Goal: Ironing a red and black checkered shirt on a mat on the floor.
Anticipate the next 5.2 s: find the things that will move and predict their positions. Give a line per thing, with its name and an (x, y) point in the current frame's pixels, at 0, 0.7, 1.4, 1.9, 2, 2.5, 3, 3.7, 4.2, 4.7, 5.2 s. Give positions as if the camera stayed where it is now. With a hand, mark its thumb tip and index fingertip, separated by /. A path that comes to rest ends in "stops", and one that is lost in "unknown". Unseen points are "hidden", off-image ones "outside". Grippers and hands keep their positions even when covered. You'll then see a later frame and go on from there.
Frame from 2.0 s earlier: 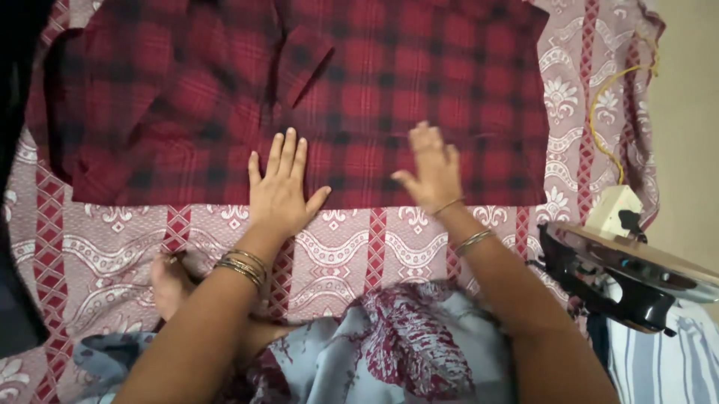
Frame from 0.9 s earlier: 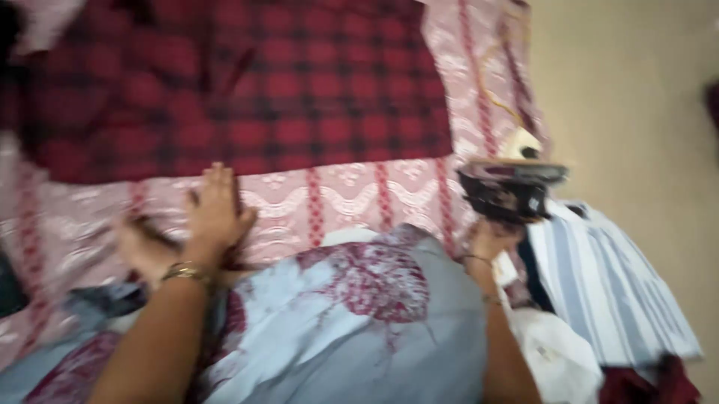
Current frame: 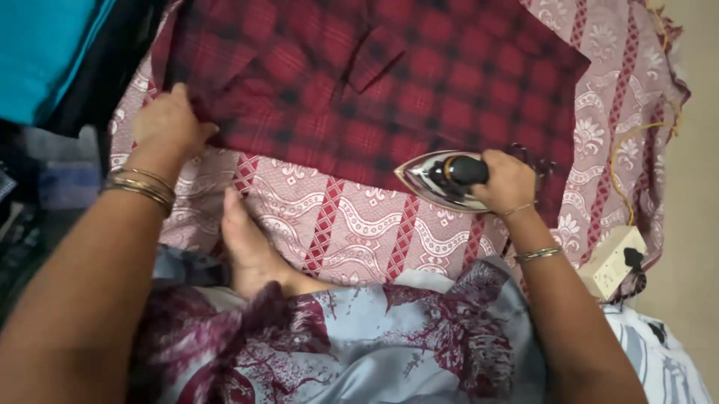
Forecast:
black and chrome electric iron: (455, 180) (285, 135) (327, 134) (412, 158) (393, 135) (427, 151) (545, 200) (513, 233) (409, 136) (535, 214) (581, 264)
left hand: (213, 132)/(175, 92) (194, 118)/(180, 122) (185, 110)/(173, 118) (312, 121)/(310, 91) (346, 142)/(330, 101) (354, 167)/(327, 110) (357, 167)/(338, 111) (318, 120)/(257, 84) (345, 157)/(321, 111) (342, 160)/(318, 112) (342, 154)/(315, 107)
right hand: (478, 179)/(484, 167) (314, 137)/(320, 111) (349, 129)/(360, 112) (430, 156)/(438, 133) (417, 135)/(427, 116) (449, 146)/(457, 127) (559, 187)/(588, 190) (523, 241)/(535, 223) (420, 133)/(438, 114) (548, 203)/(578, 201) (597, 259)/(621, 267)

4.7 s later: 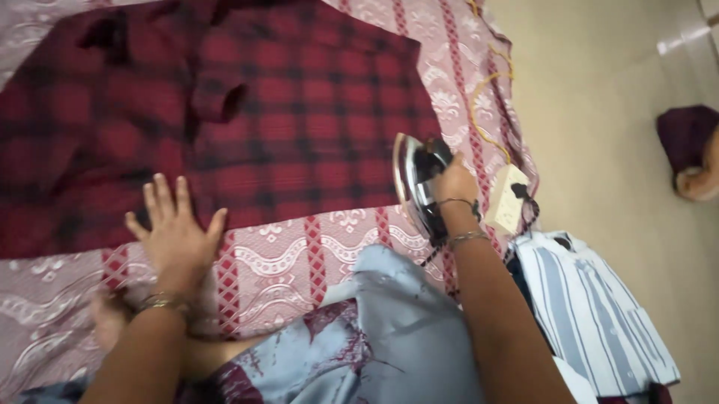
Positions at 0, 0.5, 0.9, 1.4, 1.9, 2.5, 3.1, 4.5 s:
black and chrome electric iron: (422, 185) (485, 208) (518, 177) (509, 220) (529, 229) stops
left hand: (223, 212)/(179, 177) (221, 207)/(174, 173) (220, 205)/(172, 171) (213, 226)/(182, 188) (216, 216)/(182, 189) (220, 203)/(184, 169) (194, 206)/(175, 207) (83, 196)/(65, 207)
right hand: (434, 169)/(457, 158) (497, 198)/(517, 196) (520, 187)/(542, 194) (500, 223)/(505, 221) (433, 216)/(430, 217) (211, 45)/(206, 42) (424, 128)/(435, 134) (422, 165)/(438, 157)

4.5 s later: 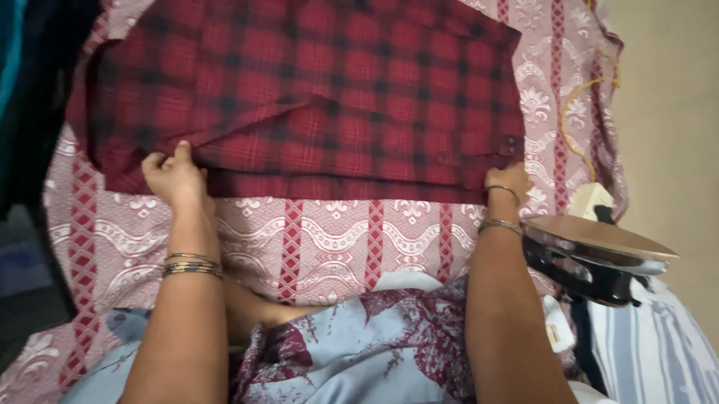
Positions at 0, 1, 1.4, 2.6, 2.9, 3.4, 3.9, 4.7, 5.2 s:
red and black checkered shirt: (309, 101) (330, 102) (330, 102) (341, 99) (342, 95) (342, 95) (342, 95) (342, 95) (316, 95)
black and chrome electric iron: (595, 258) (595, 258) (595, 258) (595, 258) (595, 258) (595, 258) (588, 243) (420, 183) (244, 141)
left hand: (186, 142)/(169, 150) (324, 169)/(298, 122) (309, 168)/(266, 125) (312, 166)/(256, 138) (375, 164)/(366, 121) (295, 125)/(253, 93) (296, 180)/(265, 141) (232, 155)/(204, 125) (191, 132)/(185, 135)
right hand: (497, 170)/(517, 165) (370, 180)/(387, 133) (499, 250)/(501, 232) (509, 142)/(523, 128) (369, 188)/(380, 139) (463, 178)/(493, 150) (534, 264)/(545, 265) (440, 181)/(446, 157) (279, 133)/(284, 103)

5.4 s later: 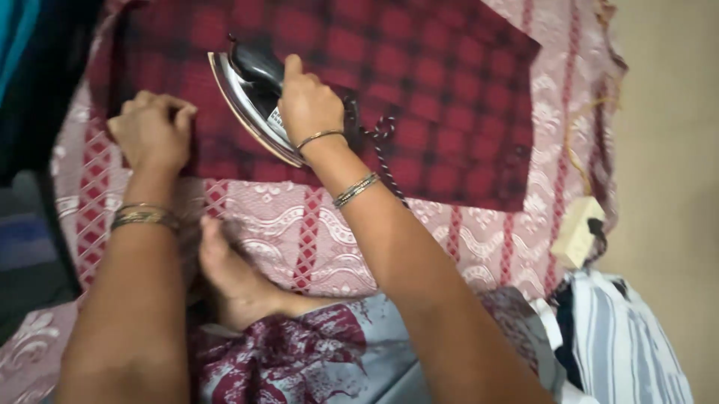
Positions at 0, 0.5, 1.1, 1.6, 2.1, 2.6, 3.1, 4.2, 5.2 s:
black and chrome electric iron: (261, 103) (370, 157) (394, 138) (489, 164) (491, 186) (477, 171) (442, 197) (399, 151) (601, 205)
left hand: (189, 112)/(187, 112) (318, 137)/(309, 105) (326, 164)/(308, 120) (323, 163)/(302, 118) (321, 167)/(300, 122) (317, 162)/(295, 121) (285, 181)/(254, 113) (273, 176)/(225, 107) (350, 199)/(327, 149)
right hand: (293, 95)/(300, 73) (388, 148)/(408, 130) (405, 133)/(423, 116) (508, 159)/(530, 152) (501, 182)/(523, 173) (481, 168)/(502, 154) (448, 197)/(457, 177) (417, 143)/(432, 131) (594, 215)/(610, 220)

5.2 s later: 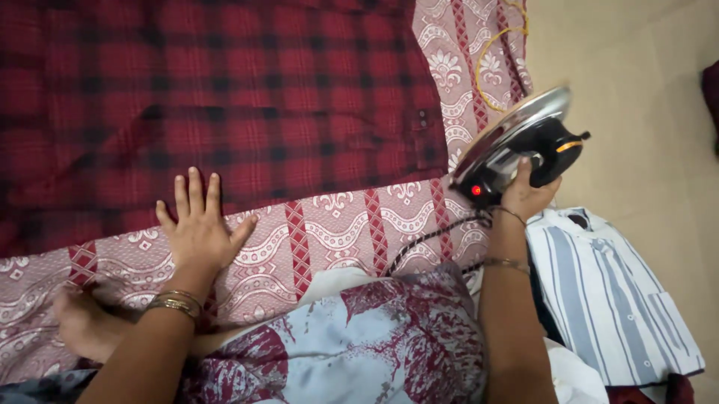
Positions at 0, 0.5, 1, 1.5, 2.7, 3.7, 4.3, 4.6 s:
red and black checkered shirt: (202, 107) (202, 107) (202, 107) (202, 107) (197, 136) (212, 155) (166, 181) (166, 185)
black and chrome electric iron: (517, 148) (522, 180) (521, 182) (526, 197) stops
left hand: (254, 219)/(211, 174) (249, 231)/(211, 184) (252, 244)/(219, 199) (130, 224)/(121, 188) outside (23, 68)/outside outside (21, 196)/outside
right hand: (522, 157)/(541, 157) (522, 188)/(531, 189) (508, 188)/(514, 186) (455, 211)/(453, 216) (407, 193)/(401, 185) (355, 60)/(348, 37) (422, 161)/(419, 145) (363, 108)/(360, 84)

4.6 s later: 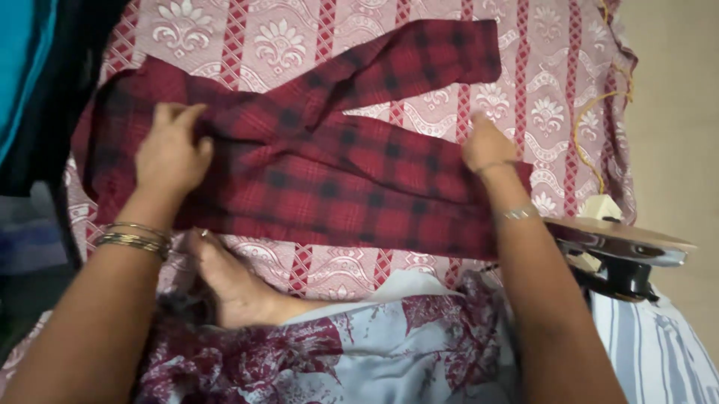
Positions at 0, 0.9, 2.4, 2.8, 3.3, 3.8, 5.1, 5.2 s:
red and black checkered shirt: (303, 163) (332, 183) (308, 183) (297, 176) (301, 185) (299, 187) (329, 171) (329, 171)
black and chrome electric iron: (618, 256) (618, 256) (399, 167) (379, 162) (269, 115) (260, 102) (543, 201) (543, 215)
left hand: (206, 144)/(200, 109) (261, 135)/(249, 119) (184, 78)/(156, 91) (163, 80)/(150, 87) (169, 81)/(163, 94) (155, 83)/(145, 91) (317, 144)/(285, 96) (316, 144)/(283, 97)
right hand: (472, 137)/(474, 117) (380, 311)/(374, 288) (425, 168)/(426, 145) (402, 162)/(402, 139) (288, 104)/(297, 87) (279, 91)/(292, 74) (570, 187)/(589, 198) (569, 199)/(586, 212)

